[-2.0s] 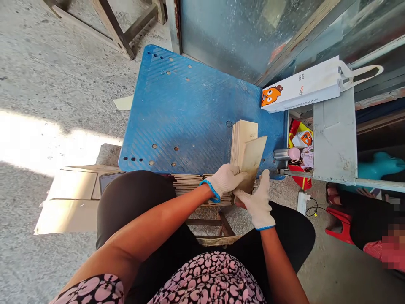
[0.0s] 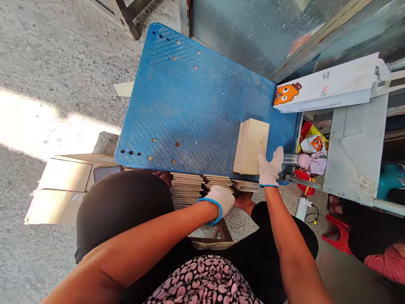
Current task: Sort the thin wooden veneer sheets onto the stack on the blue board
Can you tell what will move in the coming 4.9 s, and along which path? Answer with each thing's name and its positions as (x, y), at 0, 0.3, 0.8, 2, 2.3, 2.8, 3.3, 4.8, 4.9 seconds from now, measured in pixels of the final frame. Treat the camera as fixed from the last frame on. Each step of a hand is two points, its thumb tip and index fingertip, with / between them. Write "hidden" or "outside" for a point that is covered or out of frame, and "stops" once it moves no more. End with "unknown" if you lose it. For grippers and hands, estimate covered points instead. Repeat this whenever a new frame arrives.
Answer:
thin wooden veneer sheet: hidden hidden (247, 189) (275, 194) (266, 179) (264, 161) (259, 145) stops
left hand: (227, 209)/(227, 203) (226, 208)/(227, 203) (224, 209)/(226, 204) (259, 198)/(253, 197) (259, 187)/(248, 194) (248, 190)/(243, 183) (226, 206)/(229, 204) stops
right hand: (259, 153)/(280, 151) (244, 184)/(268, 181) (236, 188)/(263, 184) (264, 205)/(301, 196) (240, 194)/(275, 182) (249, 166)/(274, 158) (245, 149)/(270, 141) (236, 186)/(262, 184) (237, 186)/(261, 184)

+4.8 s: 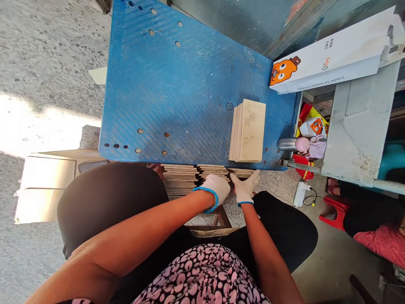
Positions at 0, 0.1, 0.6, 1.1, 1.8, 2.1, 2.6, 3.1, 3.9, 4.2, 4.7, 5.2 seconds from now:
thin wooden veneer sheet: (243, 176) (243, 175) (253, 182) (270, 191) (256, 157) (262, 140) (256, 128) stops
thin wooden veneer sheet: hidden hidden hidden hidden hidden hidden hidden hidden hidden (244, 174) (247, 177) (266, 188)
left hand: (221, 197)/(224, 191) (220, 195)/(223, 190) (233, 191)/(233, 182) (249, 195)/(250, 191) (248, 168)/(241, 175) (245, 171)/(244, 163) (224, 192)/(226, 190) (221, 193)/(224, 191) (221, 199)/(224, 194) (223, 203)/(225, 195) (226, 198)/(227, 192) (245, 192)/(247, 187)
right hand: (232, 174)/(259, 171) (233, 174)/(258, 171) (248, 183)/(277, 179) (261, 197)/(308, 187) (236, 172)/(270, 156) (245, 149)/(278, 134) (241, 132)/(273, 121) (240, 132)/(268, 122) (246, 169)/(271, 165) (232, 173)/(259, 169) (239, 176)/(265, 171) (255, 194)/(298, 183)

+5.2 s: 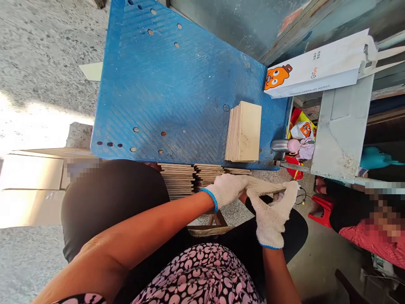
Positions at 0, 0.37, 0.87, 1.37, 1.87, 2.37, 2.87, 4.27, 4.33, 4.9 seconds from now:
thin wooden veneer sheet: (261, 186) (265, 167) (258, 158) (263, 137) (253, 128) stops
thin wooden veneer sheet: hidden hidden hidden hidden hidden hidden hidden (260, 185) (262, 184) (260, 164)
left hand: (242, 190)/(243, 186) (250, 179)/(249, 178) (249, 169)/(242, 177) (244, 177)/(242, 175) (235, 191)/(230, 185) (231, 191)/(227, 186) (225, 195)/(224, 189) (239, 190)/(240, 187) (240, 190)/(240, 188) (249, 175)/(243, 181)
right hand: (252, 191)/(291, 180) (239, 186)/(272, 174) (236, 174)/(269, 161) unknown

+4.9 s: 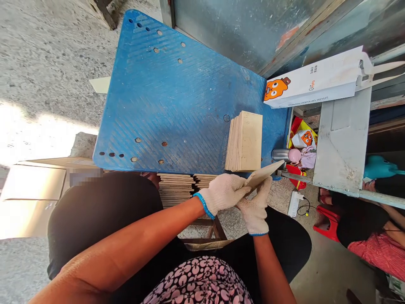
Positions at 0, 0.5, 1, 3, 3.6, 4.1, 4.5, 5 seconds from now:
thin wooden veneer sheet: (259, 177) (263, 150) (253, 140) (249, 138) (249, 138) (249, 138) (249, 138) hidden
thin wooden veneer sheet: hidden hidden hidden (255, 193) (268, 188) (269, 161) (261, 142) (253, 141)
left hand: (249, 188)/(243, 193) (245, 183)/(243, 181) (238, 198)/(234, 195) (236, 196)/(236, 192) (251, 200)/(248, 195) (249, 185)/(247, 179) (240, 203)/(237, 198) (235, 203)/(231, 197)

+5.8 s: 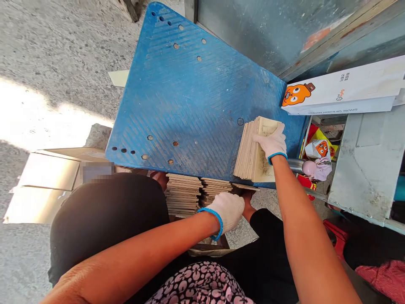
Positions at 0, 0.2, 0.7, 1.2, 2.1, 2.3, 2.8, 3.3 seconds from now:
thin wooden veneer sheet: (246, 187) (246, 187) (246, 187) (246, 187) (243, 188) (251, 191) (276, 199) (269, 187)
left hand: (237, 213)/(236, 207) (235, 214)/(236, 207) (236, 213)/(236, 208) (230, 215)/(231, 212) (224, 215)/(226, 209) (230, 202)/(231, 196) (254, 199)/(255, 198) (265, 181)/(255, 180)

